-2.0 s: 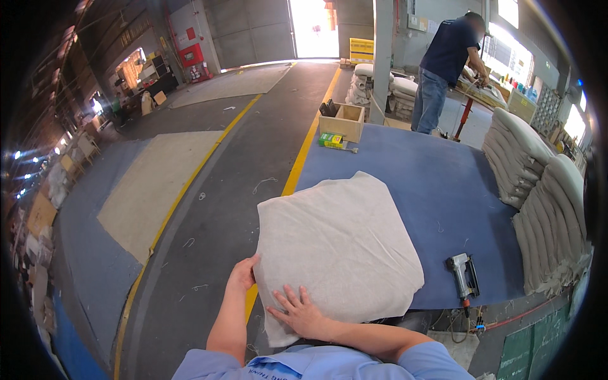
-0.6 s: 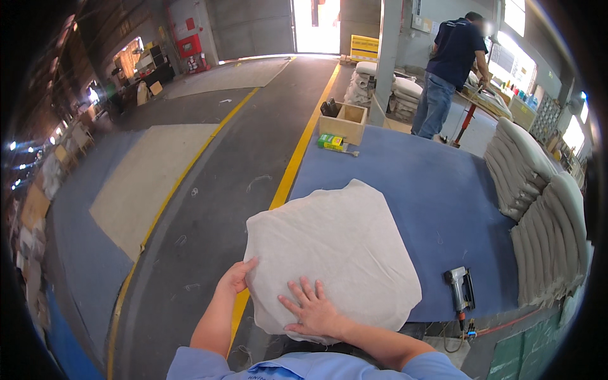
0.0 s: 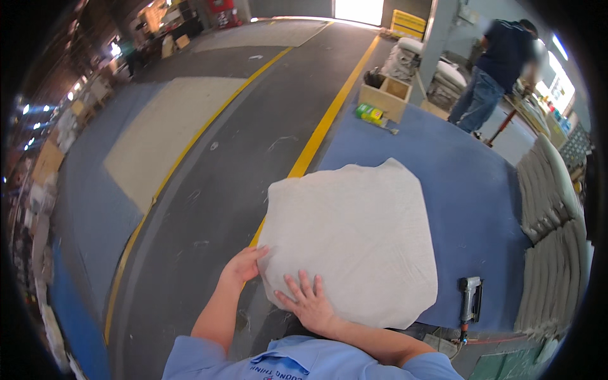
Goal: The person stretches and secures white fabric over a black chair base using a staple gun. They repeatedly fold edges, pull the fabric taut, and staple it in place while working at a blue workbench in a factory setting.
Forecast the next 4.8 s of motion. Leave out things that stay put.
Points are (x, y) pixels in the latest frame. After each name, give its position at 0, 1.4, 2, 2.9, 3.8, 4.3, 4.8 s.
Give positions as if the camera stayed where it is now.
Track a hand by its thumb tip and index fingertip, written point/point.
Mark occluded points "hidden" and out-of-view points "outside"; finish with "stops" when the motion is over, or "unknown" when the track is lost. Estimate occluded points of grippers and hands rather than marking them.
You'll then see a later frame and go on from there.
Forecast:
fabric-covered chair seat with black base: (350, 242) (334, 233) (333, 240) (344, 245) (344, 244) (346, 245) (336, 234)
left hand: (265, 245)/(275, 245) (277, 243)/(290, 250) (269, 243)/(278, 250) (274, 238)/(272, 244) (274, 236)/(278, 248) (278, 234)/(280, 246) (280, 242)/(293, 252)
right hand: (295, 308)/(279, 291) (285, 245)/(288, 213) (280, 235)/(279, 220) (367, 224)/(361, 199) (284, 292)/(272, 266) (379, 275)/(391, 238) (296, 259)/(305, 221)

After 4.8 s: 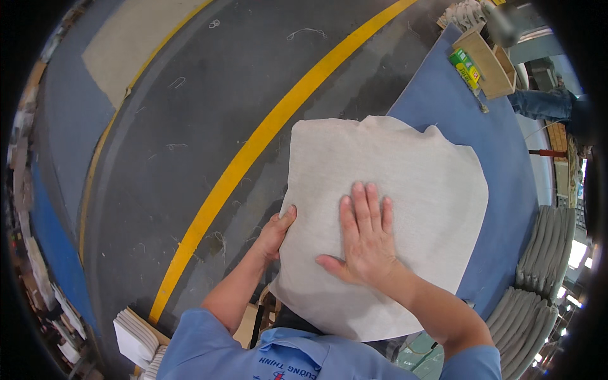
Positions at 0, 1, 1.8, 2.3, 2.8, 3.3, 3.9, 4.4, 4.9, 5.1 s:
fabric-covered chair seat with black base: (380, 223) (382, 237) (382, 236) (385, 232) (390, 227) (385, 237) (364, 225) (395, 251) (568, 290) (515, 295)
left hand: (292, 202)/(303, 210) (292, 197)/(285, 201) (292, 194)/(295, 200) (269, 197)/(281, 191) (288, 235)/(288, 218) (273, 225)/(271, 216) (264, 205)/(267, 198) (350, 169)/(349, 152) unknown
right hand: (322, 258)/(348, 200) (394, 298)/(425, 265) (290, 267)/(300, 218) (287, 263)/(302, 215) (287, 262)/(300, 215) (426, 227)/(443, 209) (431, 247)/(426, 247) (444, 250)/(428, 246) (498, 272)/(489, 242) (492, 275)/(489, 236)

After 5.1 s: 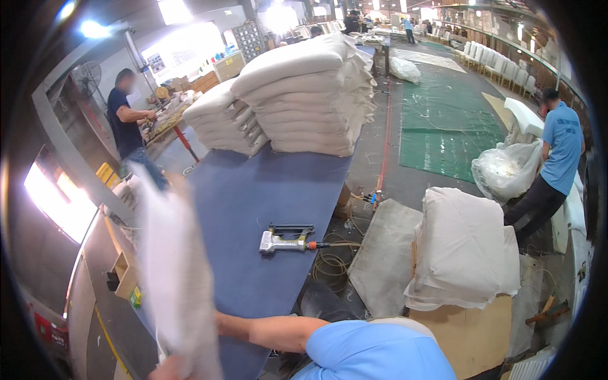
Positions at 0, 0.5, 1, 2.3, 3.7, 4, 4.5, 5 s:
fabric-covered chair seat with black base: (176, 280) (226, 315) (222, 319) (222, 313) (223, 319) stops
silver pneumatic staple gun: (286, 239) (286, 239) (286, 239) (286, 239) (276, 335) (273, 338) (278, 310) (286, 229)
left hand: (189, 364)/(188, 358) (281, 338)/(278, 338) (280, 337)/(277, 333) (278, 334)/(275, 336) (274, 332)/(274, 338) (273, 332)/(275, 339) (265, 339)/(265, 342) outside
right hand: (185, 301)/(175, 309) (299, 328)/(293, 322) (287, 328)/(276, 326) (299, 227)/(299, 223) (287, 346)/(282, 332) (288, 348)/(274, 330) (298, 322)/(276, 298) (298, 228)/(282, 209)

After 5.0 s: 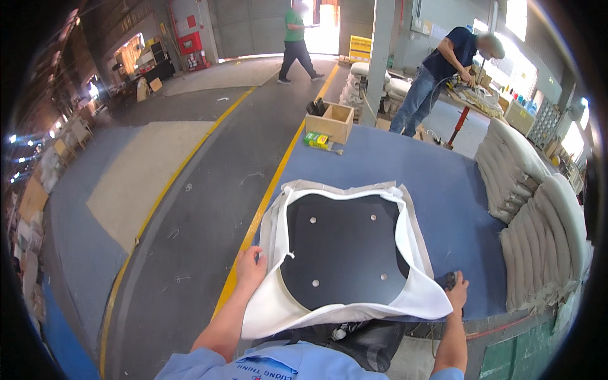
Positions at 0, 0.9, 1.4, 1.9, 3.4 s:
fabric-covered chair seat with black base: (344, 251) (354, 252) (308, 215) (319, 235) (372, 255)
silver pneumatic staple gun: (448, 283) (453, 296) stops
left hand: (265, 257)/(259, 249) (285, 232)/(285, 234) (317, 116)/(309, 115) (346, 136)/(348, 134) (367, 195)/(366, 196)
right hand: (447, 290)/(461, 269) (407, 265)/(414, 269) (318, 285)/(316, 291) (405, 195)/(383, 184) (396, 142)/(377, 164)

